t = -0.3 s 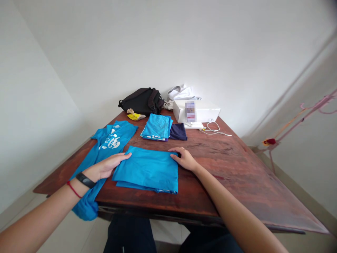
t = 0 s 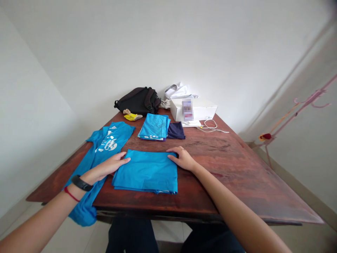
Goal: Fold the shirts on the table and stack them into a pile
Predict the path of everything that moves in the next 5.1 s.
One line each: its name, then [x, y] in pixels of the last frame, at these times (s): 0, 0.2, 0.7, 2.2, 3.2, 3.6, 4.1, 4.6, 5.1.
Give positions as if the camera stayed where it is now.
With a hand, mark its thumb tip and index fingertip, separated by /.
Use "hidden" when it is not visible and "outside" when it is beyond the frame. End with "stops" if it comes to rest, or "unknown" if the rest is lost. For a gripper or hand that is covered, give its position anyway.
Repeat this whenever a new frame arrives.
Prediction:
folded blue T-shirt: [147, 171] [147, 171] [151, 174] [146, 166] [151, 168] [158, 155] [154, 125] [155, 128] [155, 130]
left hand: [131, 157]/[131, 154] [132, 159]/[127, 148] [151, 171]/[156, 156] [163, 170]/[168, 167] [145, 182]/[154, 164] [145, 158]/[151, 149] [146, 128]/[148, 130] [142, 129]/[140, 128] [142, 132]/[140, 126]
right hand: [169, 155]/[166, 152] [170, 155]/[167, 150] [157, 185]/[150, 167] [174, 159]/[168, 151] [172, 156]/[168, 158] [164, 119]/[164, 121] [154, 106]/[156, 107] [155, 113]/[156, 113] [146, 115]/[148, 112]

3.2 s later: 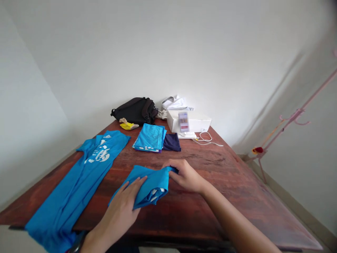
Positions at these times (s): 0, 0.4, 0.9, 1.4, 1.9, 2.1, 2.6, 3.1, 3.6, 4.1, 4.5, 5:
folded blue T-shirt: [145, 184] [153, 170] [151, 136] [152, 139] [151, 141] [150, 137] stops
left hand: [137, 200]/[148, 179] [139, 172]/[146, 162] [142, 139]/[144, 141] [138, 140]/[136, 139] [138, 143]/[136, 136] [135, 141]/[130, 134] [153, 153]/[157, 144] [158, 156]/[162, 148] [167, 167]/[171, 164] [167, 168]/[169, 168] [166, 168]/[170, 167] [165, 171]/[174, 159]
right hand: [167, 172]/[163, 173] [161, 132]/[160, 134] [152, 117]/[153, 118] [152, 123]/[153, 123] [143, 126]/[146, 122] [144, 130]/[146, 125] [154, 167]/[154, 151] [172, 156]/[168, 159] [177, 159]/[170, 162] [181, 153]/[173, 156] [178, 156]/[172, 158] [173, 162]/[170, 163]

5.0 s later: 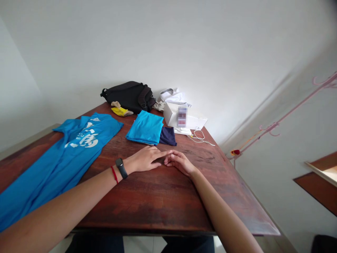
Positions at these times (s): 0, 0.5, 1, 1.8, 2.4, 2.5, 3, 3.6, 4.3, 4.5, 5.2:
blue T-shirt with white logos: [61, 160] [61, 160] [61, 160] [61, 160] [61, 160] [61, 160] [61, 160] [61, 160] [61, 160] [61, 152] [65, 150]
left hand: [161, 164]/[172, 153] [160, 163]/[171, 153] [159, 163]/[170, 150] [160, 163]/[170, 147] [161, 169]/[166, 141] [161, 169]/[165, 142] [153, 157]/[168, 143] [163, 164]/[168, 142] [118, 127]/[106, 119] [117, 130]/[103, 123] [103, 117]/[107, 117]
right hand: [171, 156]/[167, 156] [170, 156]/[166, 156] [170, 156]/[164, 152] [175, 154]/[165, 148] [170, 159]/[165, 144] [170, 159]/[165, 144] [179, 154]/[164, 144] [174, 161]/[166, 143] [171, 153]/[170, 154] [171, 152]/[169, 154] [168, 154]/[166, 157]

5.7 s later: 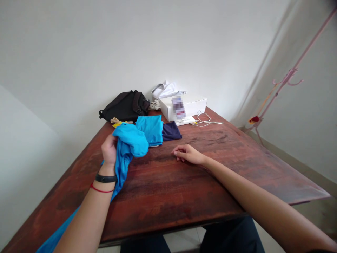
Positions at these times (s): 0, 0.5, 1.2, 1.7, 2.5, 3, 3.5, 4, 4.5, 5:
blue T-shirt with white logos: [121, 165] [127, 177] [122, 180] stops
left hand: [116, 132]/[117, 135] [180, 166]/[183, 166] [176, 163]/[175, 153] [176, 166]/[171, 147] [176, 169]/[171, 143] [173, 167]/[169, 143] [176, 169]/[167, 142] [177, 171]/[167, 143] [171, 157]/[166, 140] [168, 153]/[171, 149]
right hand: [173, 153]/[172, 155] [173, 150]/[171, 157] [172, 152]/[169, 153] [172, 158]/[168, 144] [179, 163]/[168, 143] [183, 157]/[169, 144] [177, 166]/[168, 142] [173, 166]/[169, 140] [172, 158]/[168, 142] [172, 167]/[170, 164]

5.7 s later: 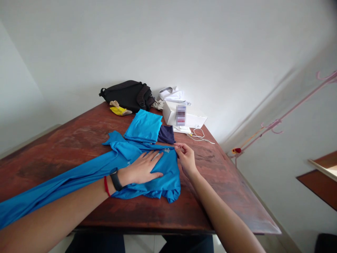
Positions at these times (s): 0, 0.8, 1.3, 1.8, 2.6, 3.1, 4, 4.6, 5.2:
left hand: [163, 174]/[164, 154] [156, 144]/[157, 149] [150, 134]/[148, 142] unknown
right hand: [175, 146]/[174, 146] [170, 149]/[166, 150] [164, 163]/[159, 148] [165, 170]/[160, 159] [175, 152]/[173, 137] [175, 150]/[178, 135] [168, 153]/[169, 152] [173, 147]/[173, 151] [163, 158]/[164, 152]

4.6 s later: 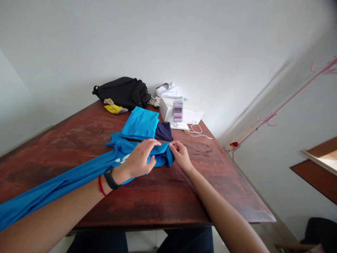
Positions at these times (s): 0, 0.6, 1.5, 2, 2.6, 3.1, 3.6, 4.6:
blue T-shirt with white logos: [110, 159] [107, 162] [146, 161] [160, 156] [159, 208] hidden [157, 224] [156, 216]
left hand: [153, 157]/[162, 146] [156, 152]/[156, 153] [189, 103]/[177, 120] unknown
right hand: [169, 144]/[170, 148] [159, 155]/[161, 149] [175, 145]/[161, 146] [170, 161]/[158, 155] [208, 149]/[203, 154] outside [206, 158]/[205, 160] [173, 175]/[174, 160]

